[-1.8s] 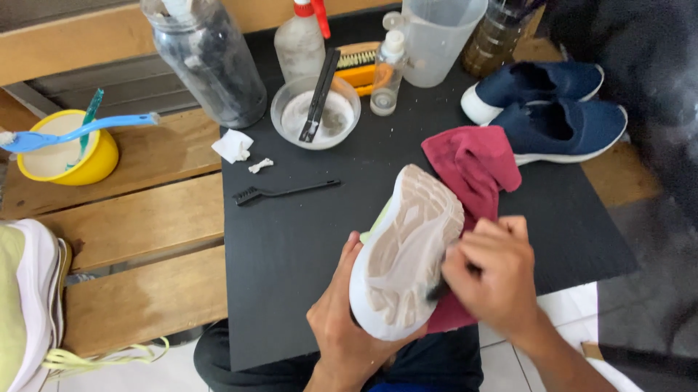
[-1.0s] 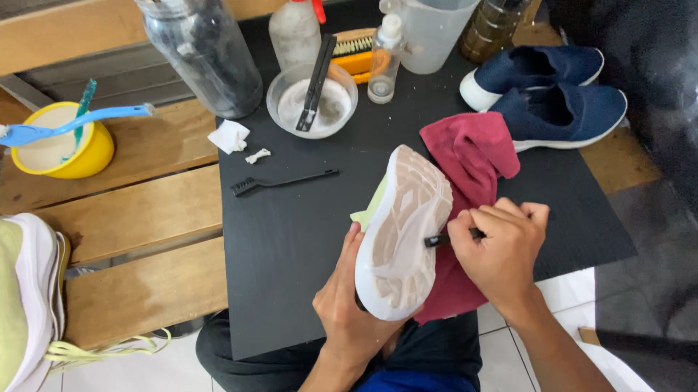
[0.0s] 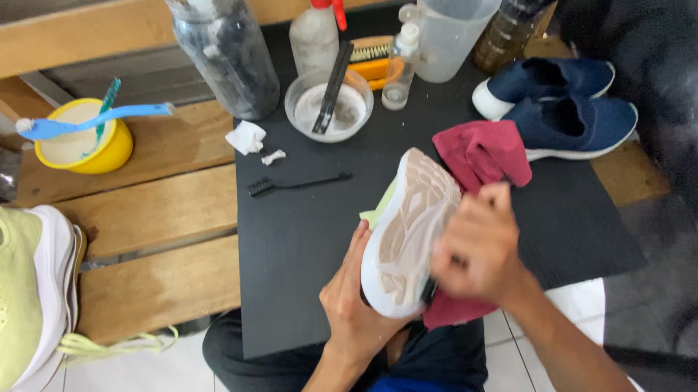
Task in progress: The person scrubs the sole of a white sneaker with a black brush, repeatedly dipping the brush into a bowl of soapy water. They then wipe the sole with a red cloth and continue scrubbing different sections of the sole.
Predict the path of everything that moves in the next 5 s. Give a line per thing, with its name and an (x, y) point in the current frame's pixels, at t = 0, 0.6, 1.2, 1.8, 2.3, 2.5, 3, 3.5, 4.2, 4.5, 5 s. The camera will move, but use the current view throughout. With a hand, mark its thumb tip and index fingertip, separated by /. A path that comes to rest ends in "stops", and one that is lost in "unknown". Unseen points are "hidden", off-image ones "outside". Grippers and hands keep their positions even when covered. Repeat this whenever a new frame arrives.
pale green sneaker with white and beige sole: (409, 233) (411, 232) (406, 229) (399, 230) (404, 232) (402, 231) (399, 228) (395, 229) (394, 229) (404, 233) (405, 234)
black scrubbing brush: (453, 259) (441, 261) (429, 244) (424, 207) (431, 201) (429, 209) (429, 210) (427, 210) (433, 195) (449, 199) (450, 204)
left hand: (429, 290)/(364, 234) (406, 274)/(365, 233) (401, 265)/(367, 230) (421, 281)/(366, 228) (418, 276)/(371, 230) (421, 279)/(368, 230) (426, 275)/(360, 225) (422, 280)/(359, 224) (425, 281)/(354, 226) (434, 288)/(362, 235) (421, 279)/(366, 241)
right hand: (443, 236)/(463, 263) (421, 254)/(443, 275) (404, 245)/(429, 262) (401, 197)/(425, 224) (408, 184)/(438, 212) (402, 194)/(424, 218) (406, 191)/(429, 221) (404, 198)/(426, 224) (414, 177)/(423, 207) (436, 181)/(447, 212) (441, 186)/(453, 217)

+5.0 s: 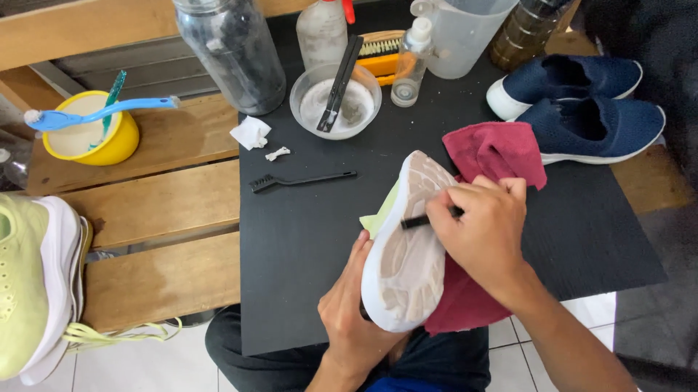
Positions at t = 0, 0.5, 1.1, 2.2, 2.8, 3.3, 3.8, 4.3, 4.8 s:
pale green sneaker with white and beige sole: (407, 242) (411, 237) (422, 237) (408, 248) (403, 246) (400, 243) (402, 246) (399, 241) (397, 235)
black scrubbing brush: (456, 211) (456, 207) (465, 211) (454, 208) (454, 206) (453, 234) (465, 224) (461, 227) (458, 244)
left hand: (422, 289)/(365, 248) (425, 281)/(371, 247) (434, 287)/(384, 247) (429, 295)/(364, 258) (428, 300)/(361, 258) (426, 297)/(358, 255) (432, 304)/(355, 255) (429, 303)/(347, 249) (421, 287)/(350, 244)
right hand: (447, 192)/(458, 225) (449, 189)/(461, 221) (459, 188)/(469, 222) (445, 198)/(454, 224) (444, 185)/(447, 213) (437, 220)/(446, 247) (456, 208)/(457, 231) (452, 210)/(462, 239) (448, 230)/(459, 258)

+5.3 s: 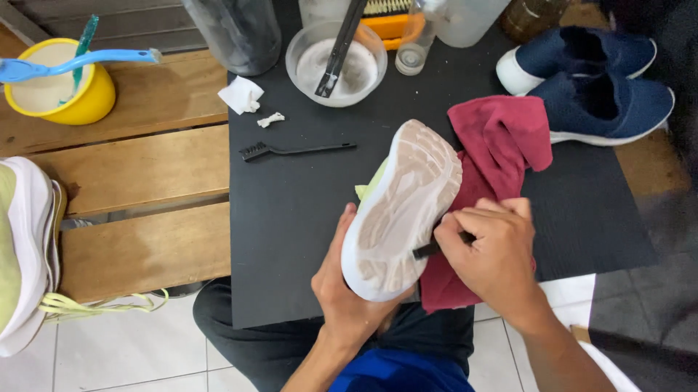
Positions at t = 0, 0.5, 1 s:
black scrubbing brush: (460, 238) (456, 236) (390, 67)
left hand: (419, 269)/(343, 216) (411, 260)/(346, 200) (393, 264)/(335, 197)
right hand: (452, 214)/(469, 255) (451, 208)/(465, 247) (371, 58)/(389, 47)

